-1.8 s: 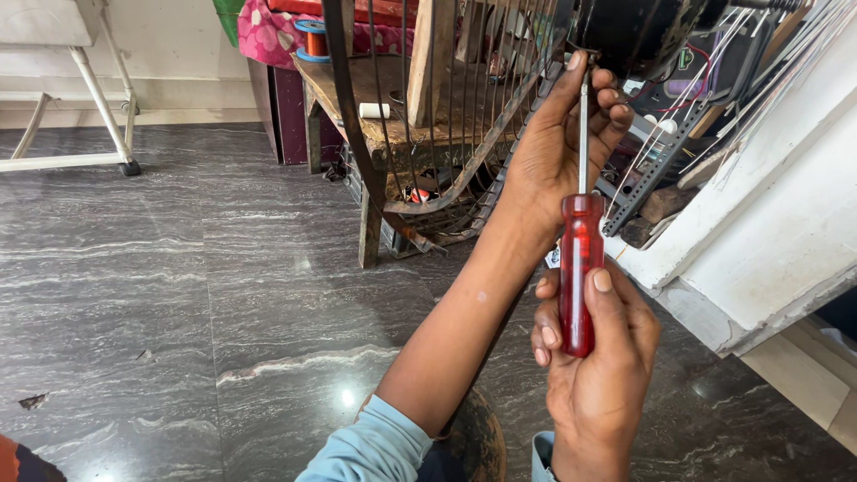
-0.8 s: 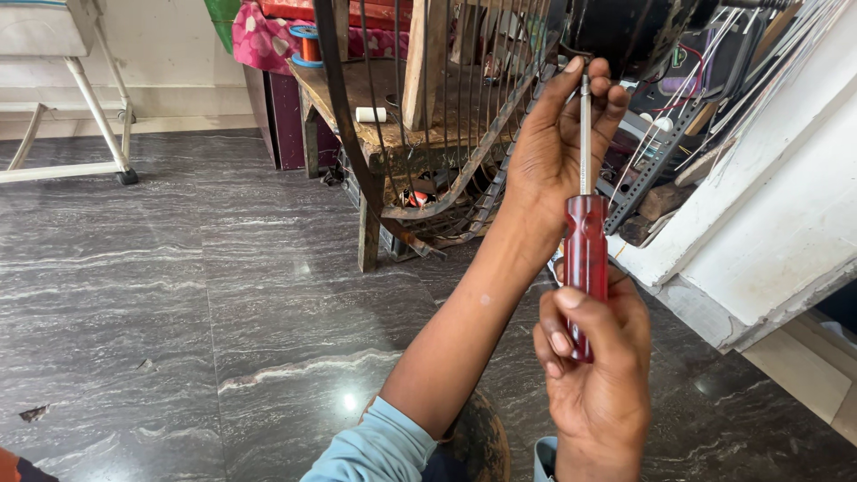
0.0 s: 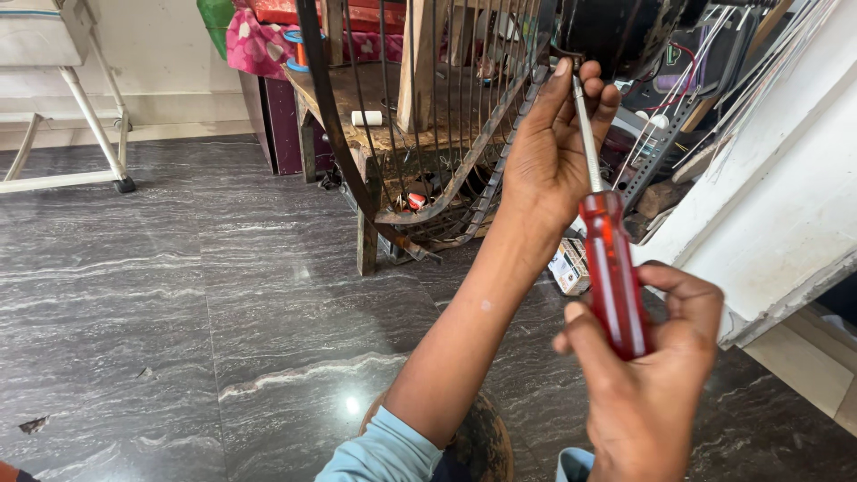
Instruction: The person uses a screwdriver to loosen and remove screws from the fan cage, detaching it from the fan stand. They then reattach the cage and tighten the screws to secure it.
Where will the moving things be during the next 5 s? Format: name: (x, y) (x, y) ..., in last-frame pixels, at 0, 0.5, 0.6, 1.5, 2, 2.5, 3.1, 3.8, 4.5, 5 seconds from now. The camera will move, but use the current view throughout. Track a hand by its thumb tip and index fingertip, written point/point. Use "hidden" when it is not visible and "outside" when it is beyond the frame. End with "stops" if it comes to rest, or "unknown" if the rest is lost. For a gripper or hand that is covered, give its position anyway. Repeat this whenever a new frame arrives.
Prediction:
red-handled screwdriver: (604, 221) (589, 218) (588, 214) (787, 254) (715, 15) outside (777, 10) (690, 176) (699, 165) (594, 245)
wire fan cage: (422, 107) (422, 107) (422, 107) (422, 107) (422, 107) (422, 107) (422, 107) (422, 107) (422, 107) (427, 74)
small metal screw: (574, 71) (570, 67) (567, 65) hidden hidden hidden hidden (587, 160) (604, 141) hidden
left hand: (562, 69)/(577, 71) (558, 74)/(570, 75) (554, 71)/(568, 75) (562, 75)/(575, 75) (559, 75)/(572, 76) (569, 80)/(579, 84) (572, 105)/(579, 105) (569, 166)/(577, 157) (560, 222)/(570, 184) (434, 219)/(400, 204)
right hand: (580, 304)/(644, 268) (580, 285)/(629, 250) (577, 283)/(636, 250) (772, 333)/(749, 284) outside (662, 8)/outside (664, 22)/outside (594, 172)/(603, 156) (607, 152)/(614, 153) (551, 195)/(548, 190)

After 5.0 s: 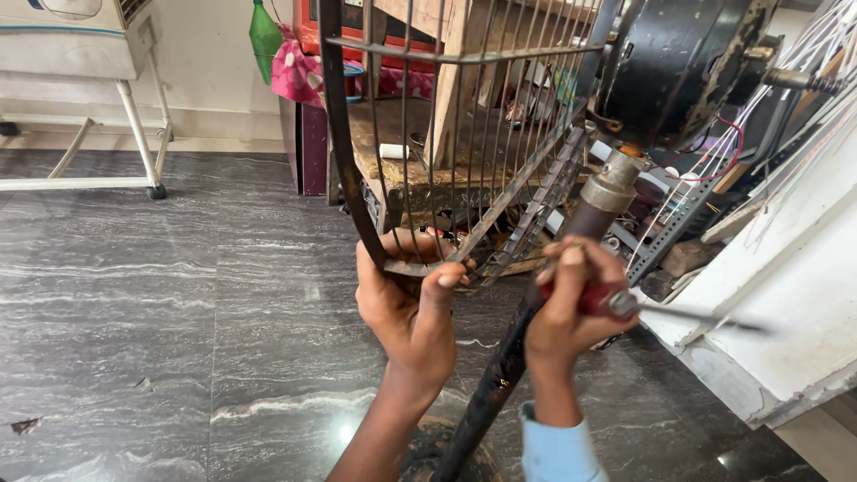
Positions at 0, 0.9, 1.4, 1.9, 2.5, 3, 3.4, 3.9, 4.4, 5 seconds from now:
red-handled screwdriver: (616, 303) (629, 288) (644, 278) (688, 283) (780, 187) (813, 213) (807, 228) (729, 220) (728, 282) (748, 429)
wire fan cage: (458, 120) (673, 199) (583, 172) (590, 160) (482, 146) (679, 205) (708, 205) (632, 189) (676, 228) (676, 228)
left hand: (451, 261)/(419, 242) (633, 432)/(597, 361) (483, 354)/(504, 322) (463, 126)/(470, 92) (585, 58)/(588, 39) (634, 88)/(601, 15) (627, 123)/outside (616, 122)/outside (493, 165)/(466, 111) (612, 379)/(618, 359)
right hand: (575, 246)/(572, 241) (555, 259)/(552, 256) (591, 252)/(571, 253) (628, 241)/(630, 236) (703, 162)/(697, 157) (737, 167)/(722, 154) (749, 165)/(730, 159) (658, 170)/(643, 160) (654, 238)/(656, 235) (650, 392)/(648, 378)

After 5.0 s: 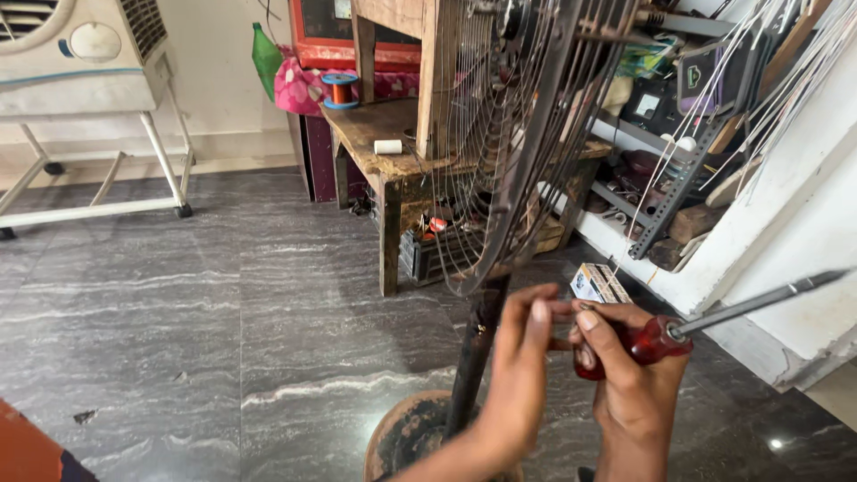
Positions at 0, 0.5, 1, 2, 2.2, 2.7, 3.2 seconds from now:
red-handled screwdriver: (666, 335) (670, 303) (659, 291) (606, 345) (608, 346) (600, 348) (591, 302)
small metal screw: hidden (592, 287) (580, 276) (556, 212) (559, 209) (551, 213) (555, 171)
left hand: (540, 300)/(554, 288) (584, 282)/(593, 279) (572, 261)/(585, 261) (537, 200)/(564, 193) (541, 205)/(565, 198) (540, 209)/(561, 211) (540, 168)/(560, 162)
right hand: (583, 314)/(583, 303) (594, 298)/(604, 291) (586, 304)/(604, 288) (631, 400)/(638, 369) (630, 399)/(637, 371) (629, 398)/(631, 369) (615, 349)/(611, 320)

